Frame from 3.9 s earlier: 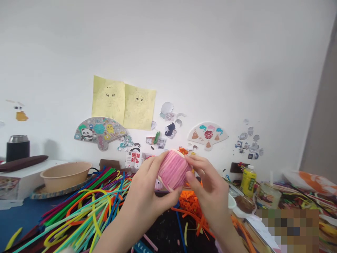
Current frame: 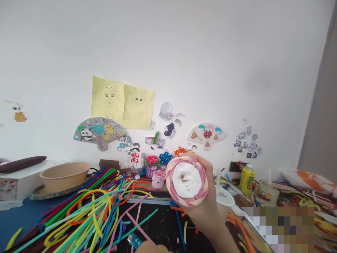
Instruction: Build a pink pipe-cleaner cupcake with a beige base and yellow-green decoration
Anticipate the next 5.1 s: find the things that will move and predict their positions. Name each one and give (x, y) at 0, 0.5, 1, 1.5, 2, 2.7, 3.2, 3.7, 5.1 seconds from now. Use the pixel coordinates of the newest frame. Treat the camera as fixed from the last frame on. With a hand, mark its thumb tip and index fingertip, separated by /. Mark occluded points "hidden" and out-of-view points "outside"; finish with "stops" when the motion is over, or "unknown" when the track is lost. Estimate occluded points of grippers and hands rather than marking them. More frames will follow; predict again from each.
pink pipe-cleaner cupcake base with white stuffing: (187, 181) (189, 179) (186, 200) (182, 208) (182, 204) (170, 188) (176, 194) (175, 215) (173, 225)
right hand: (169, 191)/(188, 158) (166, 194)/(186, 157) (190, 219)/(166, 173) (189, 239)/(160, 183) (183, 223)/(161, 182) (160, 215)/(161, 172) (162, 214)/(173, 177) (157, 236)/(169, 203) (162, 235)/(174, 208)

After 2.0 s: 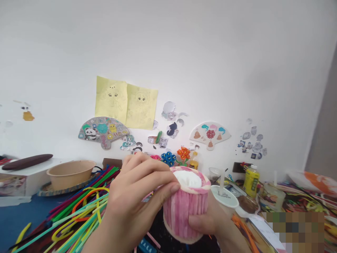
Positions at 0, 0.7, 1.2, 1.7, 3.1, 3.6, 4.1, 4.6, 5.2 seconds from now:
pink pipe-cleaner cupcake base with white stuffing: (187, 204) (174, 188) (179, 193) (178, 214) (176, 224) (175, 228) (174, 229) (178, 225) (177, 223)
left hand: (175, 179)/(179, 189) (151, 158)/(150, 161) (165, 180)/(169, 179) (180, 231)/(190, 218) (172, 240)/(183, 232) (175, 238)/(184, 227) (173, 241)/(186, 235) (175, 247)/(177, 214) (178, 241)/(179, 219)
right hand: (189, 223)/(165, 182) (164, 214)/(165, 171) (165, 213)/(176, 177) (161, 235)/(172, 202) (166, 233)/(177, 207) (166, 233)/(175, 207) (163, 236)/(173, 209) (167, 245)/(173, 197) (185, 203)/(169, 205)

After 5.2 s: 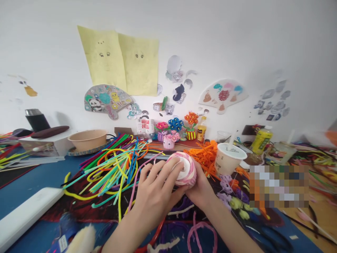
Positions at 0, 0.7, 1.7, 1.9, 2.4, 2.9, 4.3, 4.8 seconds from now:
pink pipe-cleaner cupcake base with white stuffing: (183, 169) (184, 174) (186, 178) (184, 180) (183, 185) (189, 180) (177, 182) (179, 183)
left hand: (184, 181)/(184, 166) (188, 186)/(187, 170) (188, 189)/(191, 174) (190, 191)/(193, 177) (193, 195)/(191, 181) (185, 190)/(187, 186) (188, 190)/(184, 175) (189, 190)/(189, 182)
right hand: (190, 155)/(176, 158) (189, 160)/(179, 155) (186, 162)/(177, 156) (187, 160)/(174, 158) (185, 162)/(172, 163) unknown

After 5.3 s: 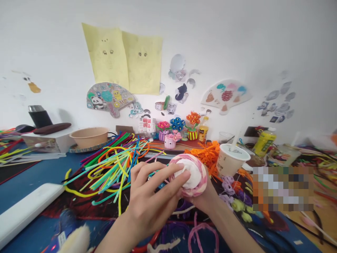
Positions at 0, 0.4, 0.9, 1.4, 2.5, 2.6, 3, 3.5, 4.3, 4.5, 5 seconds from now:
pink pipe-cleaner cupcake base with white stuffing: (189, 176) (188, 173) (184, 174) (185, 176) (181, 165) (178, 168) (181, 174) stops
left hand: (174, 182)/(188, 176) (164, 171)/(165, 185) (162, 167)/(164, 178) (183, 187)/(183, 179) (162, 168)/(171, 167) (163, 170)/(176, 169) (163, 173)/(183, 176) (171, 176)/(181, 179) (173, 181)/(188, 181) (172, 181)/(188, 180) (178, 183)/(189, 183)
right hand: (191, 167)/(176, 168) (192, 157)/(177, 167) (195, 158)/(181, 160) (195, 160)/(182, 156) (172, 179)/(176, 158) (172, 182)/(176, 162) (181, 169)/(185, 152) (178, 174)/(178, 177) (191, 170)/(190, 176) (186, 175)/(185, 177) (187, 172)/(188, 183)

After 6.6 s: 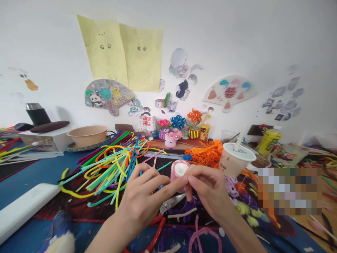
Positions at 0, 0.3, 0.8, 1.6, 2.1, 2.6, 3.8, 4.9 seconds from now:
left hand: (166, 185)/(187, 178) (170, 186)/(189, 183) (169, 186)/(191, 186) (172, 187)/(191, 193) (173, 189)/(194, 196) (173, 189)/(194, 196) (174, 189)/(194, 198) (168, 185)/(188, 180)
right hand: (187, 178)/(185, 185) (189, 177)/(186, 188) (188, 173)/(190, 195) (186, 190)/(185, 199) (188, 190)/(187, 201) (189, 192)/(187, 201) (190, 191)/(188, 202) (187, 181)/(189, 180)

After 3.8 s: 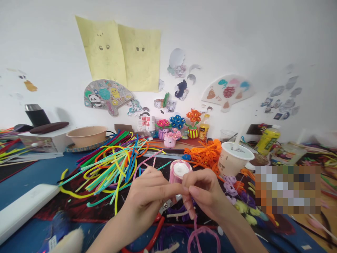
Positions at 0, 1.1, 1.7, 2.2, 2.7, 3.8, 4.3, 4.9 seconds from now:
pink pipe-cleaner cupcake base with white stuffing: (180, 175) (180, 175) (180, 175) (180, 175) (180, 175) (174, 178) stops
left hand: (171, 188)/(191, 197) (166, 184)/(186, 179) (169, 187)/(190, 186) (177, 196)/(193, 188) (172, 189)/(186, 181) (160, 171)/(158, 186) (172, 189)/(169, 201) (184, 215)/(178, 223)
right hand: (188, 190)/(186, 201) (185, 180)/(187, 179) (197, 178)/(189, 188) (201, 181)/(193, 192) (194, 180)/(190, 183) (170, 184)/(168, 165) (174, 186)/(168, 168) (174, 173)/(176, 160)

